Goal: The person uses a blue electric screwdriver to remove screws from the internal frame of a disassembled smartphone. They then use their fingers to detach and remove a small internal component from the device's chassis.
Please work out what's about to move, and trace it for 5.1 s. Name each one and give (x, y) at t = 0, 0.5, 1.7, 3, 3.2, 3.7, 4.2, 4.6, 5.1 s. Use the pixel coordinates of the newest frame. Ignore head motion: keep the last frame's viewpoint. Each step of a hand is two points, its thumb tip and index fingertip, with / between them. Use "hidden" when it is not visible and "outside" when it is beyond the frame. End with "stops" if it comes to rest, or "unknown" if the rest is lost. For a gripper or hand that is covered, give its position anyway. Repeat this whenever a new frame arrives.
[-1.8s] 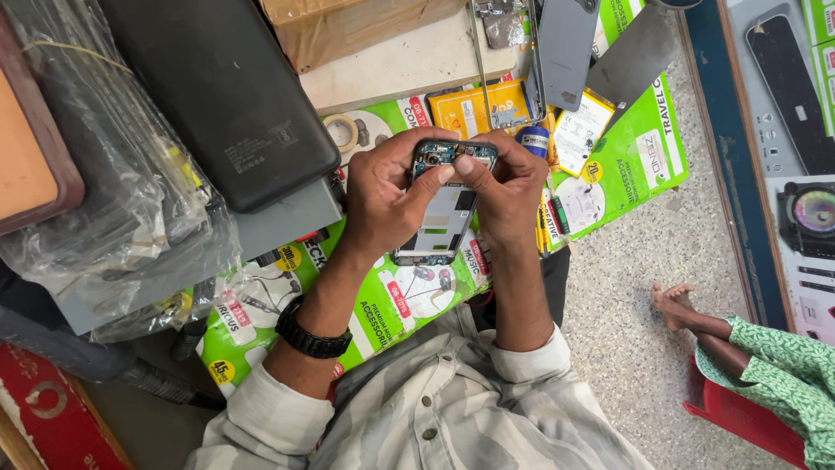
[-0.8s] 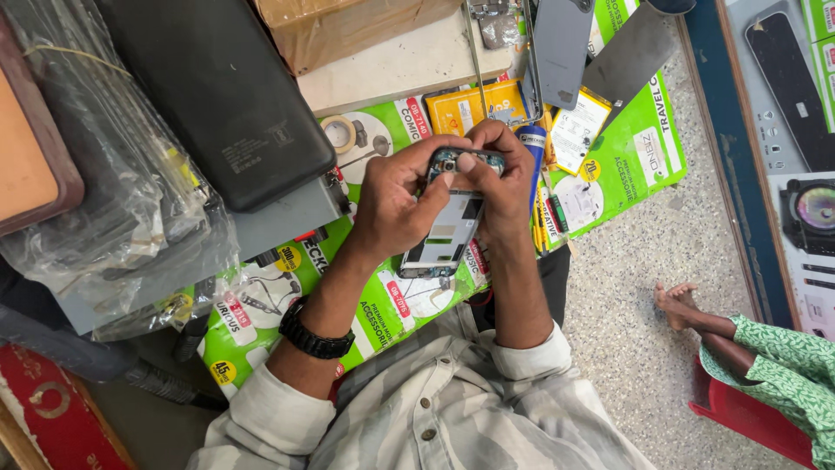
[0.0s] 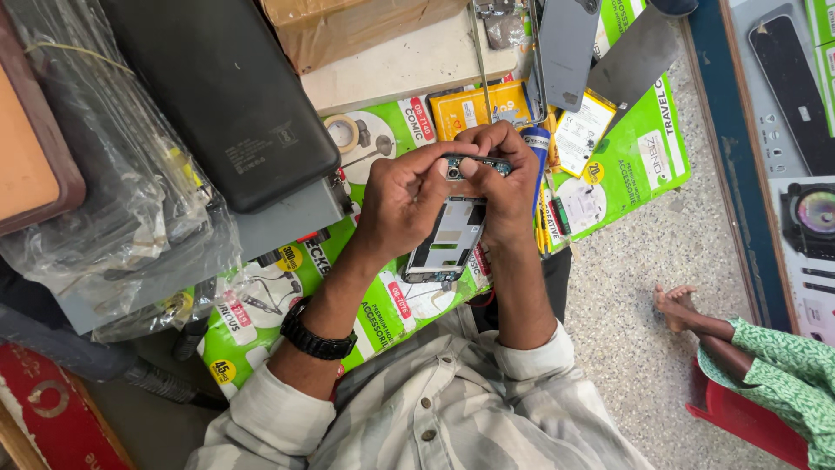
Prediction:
disassembled smartphone chassis: (450, 221) (450, 197) (452, 187) (453, 205) (456, 204) (456, 189) (450, 195) (456, 196) (449, 196)
left hand: (447, 163)/(473, 152) (423, 141)/(449, 123) (426, 160)/(449, 124) (439, 165)/(463, 140) (445, 186)/(463, 146) (434, 168)/(443, 125) (442, 159)/(442, 128) (418, 167)/(446, 125) (443, 162)/(444, 123)
right hand: (466, 166)/(482, 156) (473, 153)/(471, 120) (486, 158)/(478, 132) (463, 157)/(471, 147) (468, 155)/(476, 147) (491, 153)/(468, 134) (490, 156)/(463, 142) (485, 152)/(467, 143) (487, 158)/(462, 137)

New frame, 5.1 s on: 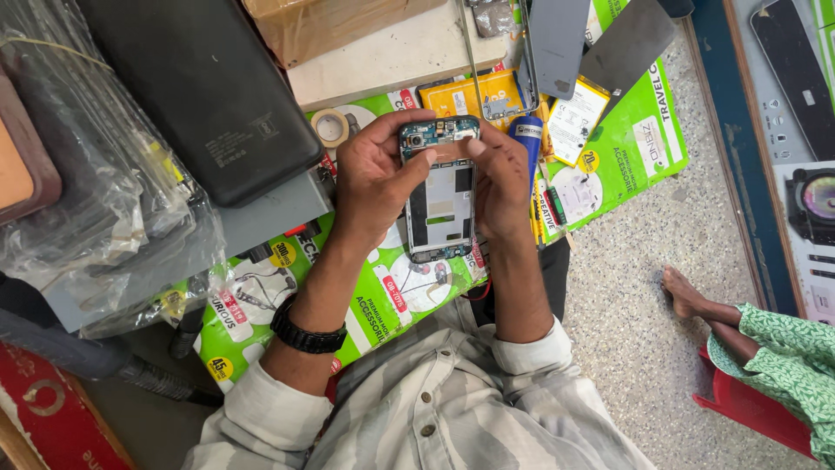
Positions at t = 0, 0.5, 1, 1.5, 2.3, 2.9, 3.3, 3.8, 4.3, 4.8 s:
disassembled smartphone chassis: (440, 189) (444, 192) (414, 169) (472, 208) (436, 211) (406, 185) (419, 195) (418, 201) (415, 200) (403, 201)
left hand: (432, 155)/(432, 116) (441, 151)/(433, 119) (406, 143)/(380, 115) (438, 173)/(451, 168) (386, 151)/(484, 151) (349, 122)/(412, 105) (374, 130)/(433, 127) (391, 132)/(423, 139) (391, 131)/(419, 147) (395, 133)/(399, 131)
right hand: (476, 149)/(451, 129) (460, 141)/(447, 109) (407, 225)/(432, 146) (523, 208)/(445, 170) (486, 213)/(430, 196) (575, 217)/(555, 205) (607, 173)/(590, 162) unknown

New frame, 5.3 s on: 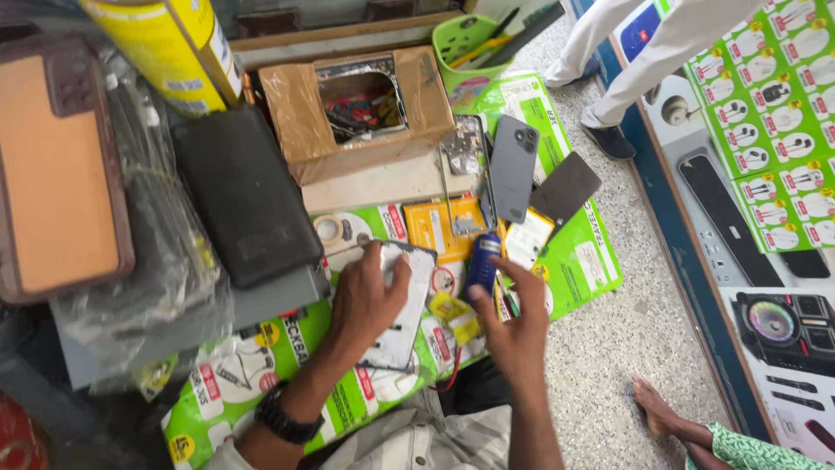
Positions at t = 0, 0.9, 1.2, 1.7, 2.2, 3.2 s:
taped brown cardboard box: (357, 114) (357, 114) (357, 114) (357, 114) (378, 170) (368, 158)
left hand: (403, 258)/(388, 257) (404, 263)/(390, 269) (407, 264)/(392, 271) (404, 267)/(392, 269) (408, 263)/(396, 255) (407, 274)/(393, 276)
right hand: (474, 286)/(497, 258) (463, 114)/(470, 90) (481, 117)/(483, 100) (463, 104)/(445, 67) (433, 220)/(410, 188) (397, 219)/(378, 156)

